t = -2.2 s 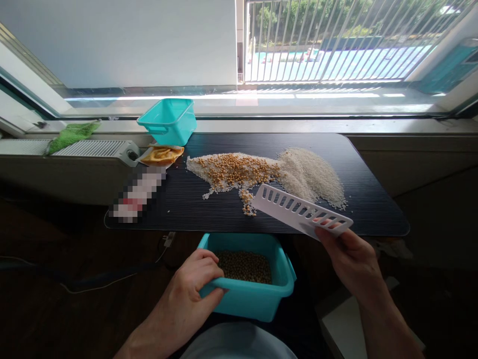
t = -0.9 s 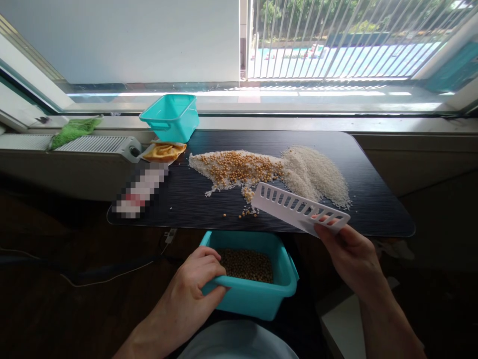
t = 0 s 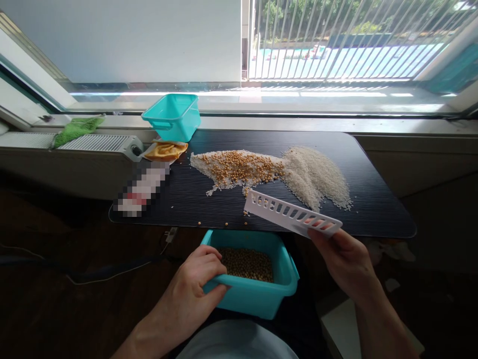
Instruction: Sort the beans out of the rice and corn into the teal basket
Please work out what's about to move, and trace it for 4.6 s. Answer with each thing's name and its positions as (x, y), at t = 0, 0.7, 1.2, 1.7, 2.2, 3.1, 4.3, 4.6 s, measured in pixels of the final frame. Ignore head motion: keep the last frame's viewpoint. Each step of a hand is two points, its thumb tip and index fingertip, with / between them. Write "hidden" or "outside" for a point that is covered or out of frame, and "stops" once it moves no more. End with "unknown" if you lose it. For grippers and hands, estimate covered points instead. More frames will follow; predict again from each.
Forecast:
white slotted plastic scraper: (292, 214) (286, 220) (255, 223) (197, 230) (315, 208) (291, 199) (225, 210) (252, 223)
teal basket with beans: (248, 272) (245, 272) (223, 265) (182, 261) (249, 275) (249, 274) (205, 261) (213, 263)
left hand: (218, 277)/(226, 285) (215, 277)/(223, 284) (195, 274)/(204, 280) (161, 274)/(165, 275) (215, 280)/(224, 286) (218, 279)/(226, 288) (181, 270)/(185, 276) (186, 274)/(192, 280)
right hand: (307, 229)/(301, 222) (301, 234)/(293, 225) (273, 236)/(262, 229) (223, 229)/(214, 230) (325, 224)/(326, 223) (306, 215)/(303, 208) (244, 220)/(235, 215) (263, 239)/(254, 232)

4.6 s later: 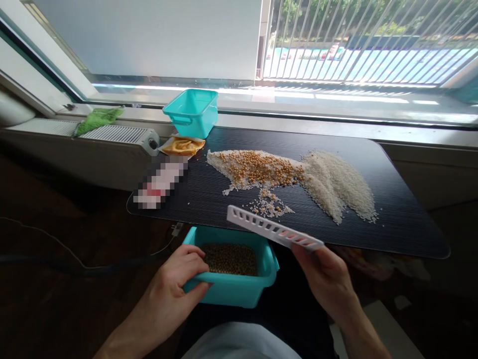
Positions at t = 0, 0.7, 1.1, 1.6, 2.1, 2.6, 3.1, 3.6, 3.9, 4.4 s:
white slotted plastic scraper: (273, 228) (314, 223) (312, 226) (286, 229) (344, 223) (339, 222) (332, 217) (333, 222) (330, 226) (322, 226)
teal basket with beans: (229, 265) (254, 274) (254, 274) (254, 274) (263, 279) (269, 283) stops
left hand: (203, 274)/(209, 280) (225, 279)/(232, 287) (224, 277)/(232, 286) (223, 279)/(232, 286) (232, 282)/(242, 291) (236, 283)/(246, 294) stops
right hand: (285, 246)/(275, 238) (328, 243)/(324, 236) (326, 245)/(320, 233) (306, 246)/(297, 235) (361, 245)/(359, 244) (355, 238)/(352, 234) (351, 234)/(347, 228) (356, 240)/(350, 234) (353, 243)/(345, 236) (344, 241)/(337, 234)

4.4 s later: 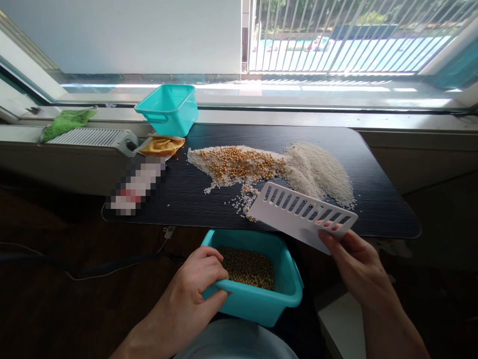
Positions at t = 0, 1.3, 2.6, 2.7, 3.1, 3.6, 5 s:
white slotted plastic scraper: (301, 216) (305, 222) (278, 222) (282, 221) (309, 197) (290, 184) (295, 205)
right hand: (320, 229)/(315, 222) (324, 238)/(317, 228) (300, 236)/(290, 228) (301, 234)/(294, 226) (322, 211)/(321, 206) (304, 195)/(303, 190) (314, 218)/(309, 212)

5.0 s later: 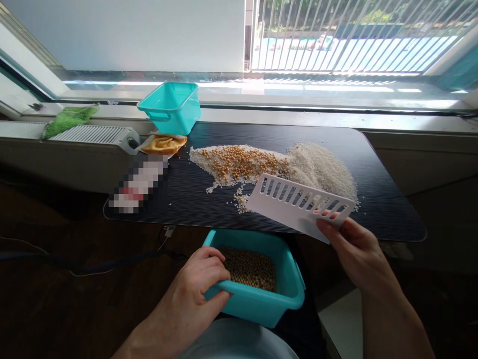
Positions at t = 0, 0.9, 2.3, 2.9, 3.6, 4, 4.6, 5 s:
white slotted plastic scraper: (299, 206) (295, 204) (271, 217) (283, 217) (292, 210) (289, 203) (289, 203) (283, 208)
right hand: (318, 220)/(313, 213) (312, 217)/(309, 211) (291, 228)/(283, 221) (301, 229)/(294, 221) (308, 223)/(306, 215) (305, 217)/(302, 210) (308, 218)/(303, 211) (301, 222)/(296, 214)

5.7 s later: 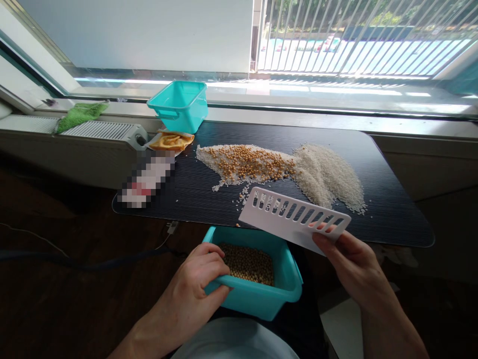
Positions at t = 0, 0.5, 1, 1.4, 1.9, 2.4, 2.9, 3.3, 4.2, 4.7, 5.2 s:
white slotted plastic scraper: (293, 219) (290, 224) (288, 222) (294, 215) (272, 219) (299, 206) (281, 198) (264, 213) (313, 200) (320, 189) (301, 191)
teal basket with beans: (250, 272) (250, 273) (250, 273) (249, 272) (243, 269) (242, 269) (242, 269) (239, 267) (251, 271) stops
left hand: (221, 275)/(231, 285) (221, 274)/(231, 284) (221, 275)/(230, 285) (218, 274)/(227, 284) (212, 274)/(221, 282) (214, 274)/(221, 283) (214, 274)/(221, 282) (209, 273)/(217, 280) (223, 274)/(228, 286) (222, 276)/(229, 283) (220, 279)/(232, 283)
right hand: (314, 235)/(306, 226) (311, 239)/(302, 228) (311, 237)/(303, 228) (313, 230)/(308, 222) (293, 230)/(285, 221) (314, 223)/(312, 216) (296, 212)/(293, 205) (284, 226)/(277, 219) (320, 225)/(315, 214) (325, 211)/(322, 202) (312, 212)/(305, 203)

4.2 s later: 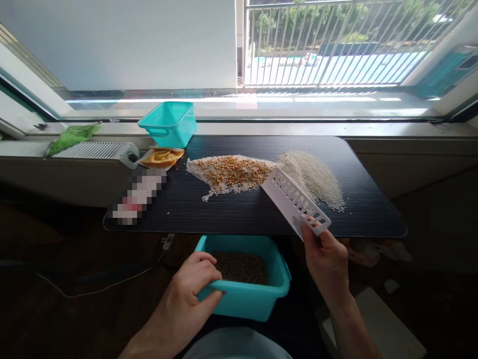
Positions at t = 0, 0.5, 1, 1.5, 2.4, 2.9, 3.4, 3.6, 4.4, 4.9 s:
white slotted plastic scraper: (295, 202) (301, 192) (284, 195) (279, 197) (323, 216) (322, 219) (314, 205) (309, 209) (257, 229) (295, 202)
teal basket with beans: (241, 276) (242, 276) (242, 276) (243, 274) (241, 276) (246, 278) (247, 279) (246, 279) (226, 273) (239, 277)
left hand: (215, 281)/(220, 293) (214, 284)/(220, 290) (212, 287)/(224, 290) (216, 279)/(223, 286) (215, 276)/(221, 285) (220, 275)/(224, 286) (219, 276)/(225, 285) (219, 275)/(223, 284) (199, 277)/(205, 284) (209, 279)/(217, 286)
right hand: (303, 225)/(299, 215) (307, 211)/(304, 203) (295, 213)/(289, 205) (292, 215)/(287, 208) (331, 233)/(333, 228) (335, 237)/(335, 232) (325, 218)/(326, 213) (321, 222)/(322, 217) (274, 236)/(266, 232) (305, 217)/(306, 214)

